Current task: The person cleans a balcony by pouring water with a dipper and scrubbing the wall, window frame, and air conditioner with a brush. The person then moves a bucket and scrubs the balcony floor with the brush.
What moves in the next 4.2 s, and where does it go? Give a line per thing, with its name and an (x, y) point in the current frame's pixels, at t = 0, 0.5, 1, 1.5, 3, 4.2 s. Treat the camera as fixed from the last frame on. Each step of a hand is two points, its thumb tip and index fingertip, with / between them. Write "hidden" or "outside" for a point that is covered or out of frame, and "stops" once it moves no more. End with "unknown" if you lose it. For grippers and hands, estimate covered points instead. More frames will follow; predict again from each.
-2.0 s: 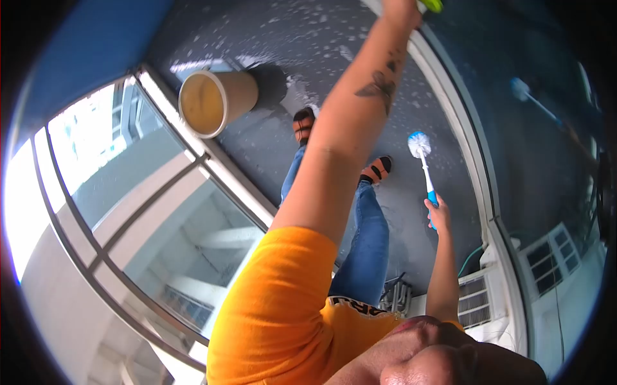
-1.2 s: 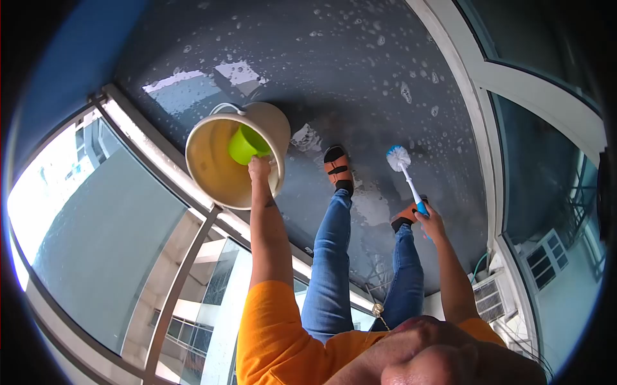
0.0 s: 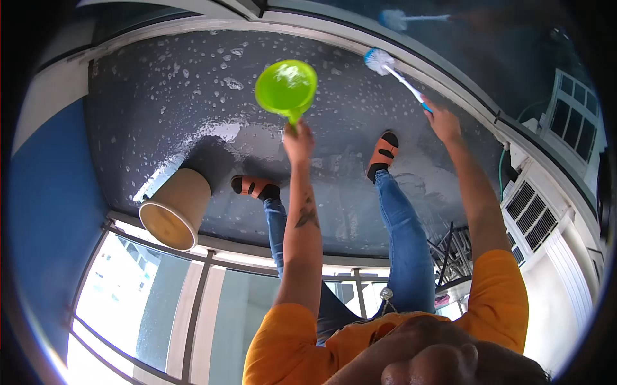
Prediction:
green plastic dipper: (286, 89) (308, 55) (318, 70) (342, 66) (465, 123) (497, 146)
blue and white scrub brush: (405, 84) (387, 65) (306, 37) (421, 90) (466, 122) (505, 166)
left hand: (301, 117)/(304, 120) (328, 78)/(315, 80) (338, 90)/(334, 96) (358, 96)/(349, 97) (467, 148)/(458, 145) (498, 172)/(492, 165)
right hand: (428, 110)/(422, 94) (416, 86)/(412, 70) (334, 46)/(333, 35) (440, 114)/(445, 106) (474, 135)/(476, 134) (503, 168)/(499, 169)

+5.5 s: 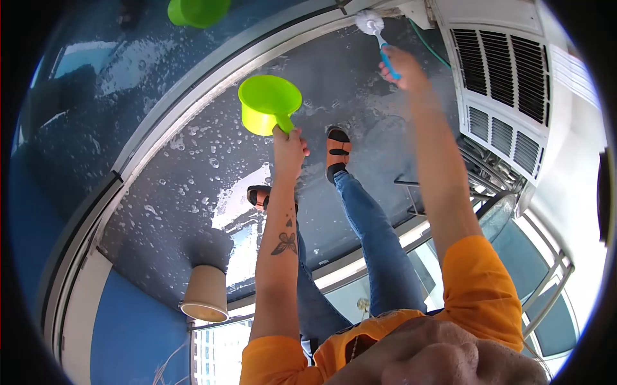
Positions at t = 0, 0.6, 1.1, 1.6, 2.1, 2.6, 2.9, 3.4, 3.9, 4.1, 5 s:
green plastic dipper: (269, 104) (279, 104) (289, 108) (310, 101) (365, 145) (378, 144) (424, 172) (449, 149) (480, 188) (531, 269) (550, 136)
blue and white scrub brush: (381, 43) (431, 34) (462, 53) (400, 38) hidden (588, 114) hidden hidden hidden hidden hidden
left hand: (296, 126)/(293, 125) (302, 157)/(300, 150) (303, 162)/(302, 154) (325, 159)/(321, 148) (358, 235)/(354, 215) (372, 232)/(369, 217) (387, 278)/(389, 268) (418, 250)/(417, 239) (413, 301)/(413, 289) (429, 358)/(431, 347) (523, 253)/(519, 250)
right hand: (379, 48)/(378, 48) (442, 39)/(431, 38) (478, 76)/(468, 63) (407, 44)/(401, 42) unknown

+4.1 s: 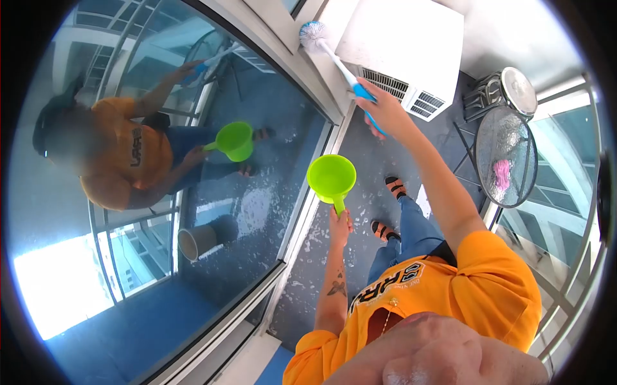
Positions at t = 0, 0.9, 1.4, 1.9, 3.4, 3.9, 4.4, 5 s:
green plastic dipper: (332, 178) (339, 146) (340, 159) (340, 140) (346, 52) (351, 114) (345, 152) (361, 136)
blue and white scrub brush: (347, 77) outside (341, 71) (397, 120) (421, 123) (415, 118) (362, 82) (393, 114)
left hand: (345, 209)/(344, 207) (358, 171)/(358, 171) (357, 193)/(358, 192) (353, 171)/(352, 165) (341, 51)/(341, 54) (363, 122)/(362, 122) (363, 167)/(362, 164) (379, 157)/(378, 152)
right hand: (361, 99)/(360, 80) outside (356, 109)/(356, 83) (412, 139)/(409, 124) (438, 133)/(432, 124) (435, 131)/(428, 121) (380, 90)/(373, 85) (400, 115)/(396, 115)

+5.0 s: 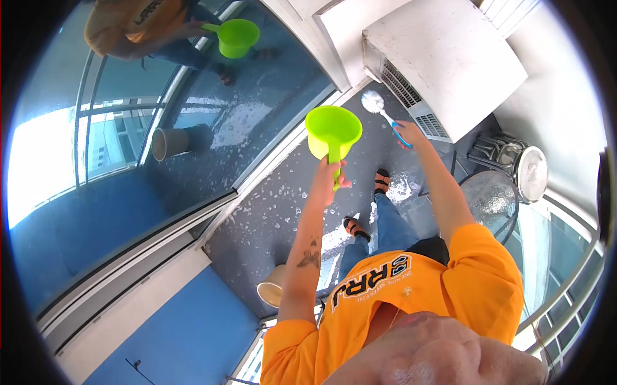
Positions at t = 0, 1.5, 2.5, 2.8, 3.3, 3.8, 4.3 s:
green plastic dipper: (333, 132) (326, 127) (323, 143) (318, 149) (305, 179) (278, 241) (267, 296)
blue and white scrub brush: (389, 119) (371, 76) (362, 86) (366, 93) (357, 111) (342, 170) (291, 204)
left hand: (338, 160)/(341, 155) (332, 143)/(333, 141) (331, 162)/(330, 158) (327, 167)/(328, 163) (315, 193)/(317, 190) (288, 248)/(292, 246) (272, 294)/(273, 296)
right hand: (394, 125)/(391, 121) (372, 78)/(371, 77) (367, 88)/(366, 87) (366, 96)/(367, 95) (360, 116)/(362, 114) (345, 174)/(351, 173) (296, 210)/(299, 205)

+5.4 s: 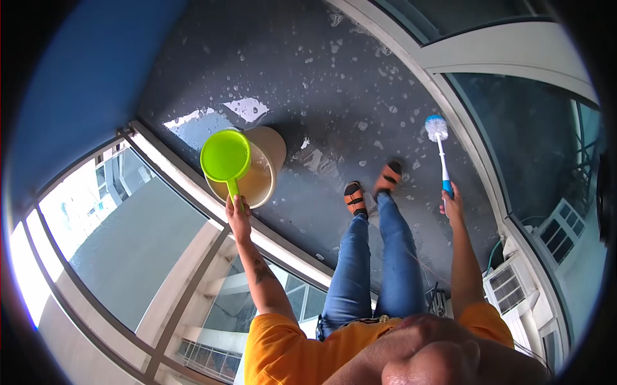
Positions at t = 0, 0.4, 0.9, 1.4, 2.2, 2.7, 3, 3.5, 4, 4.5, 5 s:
green plastic dipper: (226, 156) (307, 52) (340, 12) outside outside outside outside outside outside (350, 2) (385, 31)
blue and white scrub brush: (443, 160) (416, 87) (381, 45) (367, 28) outside (361, 18) (365, 22) (363, 15) (424, 84) (456, 144) (425, 84)
left hand: (235, 193)/(241, 193) (307, 92)/(308, 90) (349, 30)/(344, 30) outside outside outside outside outside (323, 2)/(324, 5) (334, 12)/(335, 14) (362, 33)/(361, 35)
right hand: (443, 188)/(449, 180) (425, 108)/(429, 93) (386, 62)/(388, 49) (378, 45)/(382, 35) outside/(333, 0) (373, 32)/(381, 36) (378, 37)/(378, 38) (374, 27)/(384, 32) (434, 105)/(440, 108) (458, 164)/(461, 170) (433, 106)/(438, 110)

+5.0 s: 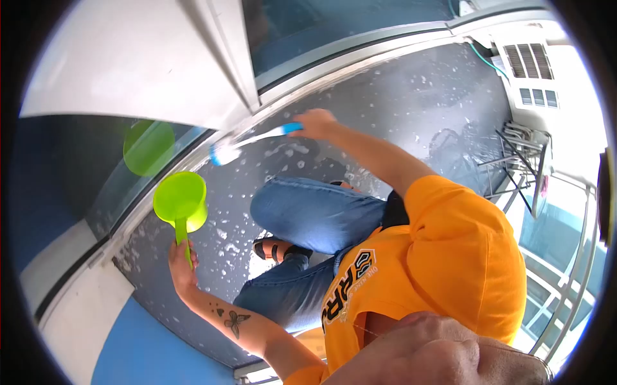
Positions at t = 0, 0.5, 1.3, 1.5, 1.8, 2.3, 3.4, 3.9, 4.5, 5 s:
green plastic dipper: (180, 201) (182, 205) (174, 227) (168, 231) (161, 255) (149, 296) (110, 300) stops
blue and white scrub brush: (260, 138) (357, 103) (236, 154) (186, 187) (218, 158) (177, 199) (108, 267) (111, 272) (110, 269) (115, 262)
left hand: (184, 238)/(187, 238) (189, 239)/(193, 236) (193, 243)/(195, 244) (186, 241)/(187, 241) (181, 264)/(183, 262) (161, 294)/(165, 290) (113, 291)/(115, 294) (114, 297)/(116, 299) (118, 302)/(118, 302) (121, 302)/(119, 304)
right hand: (292, 133)/(299, 121) (383, 118)/(390, 112) (265, 153)/(268, 138) (190, 188)/(197, 170) (242, 155)/(249, 139) (197, 186)/(180, 185) (112, 265)/(107, 258) (115, 276)/(115, 264) (113, 273)/(116, 262) (119, 267)/(124, 255)

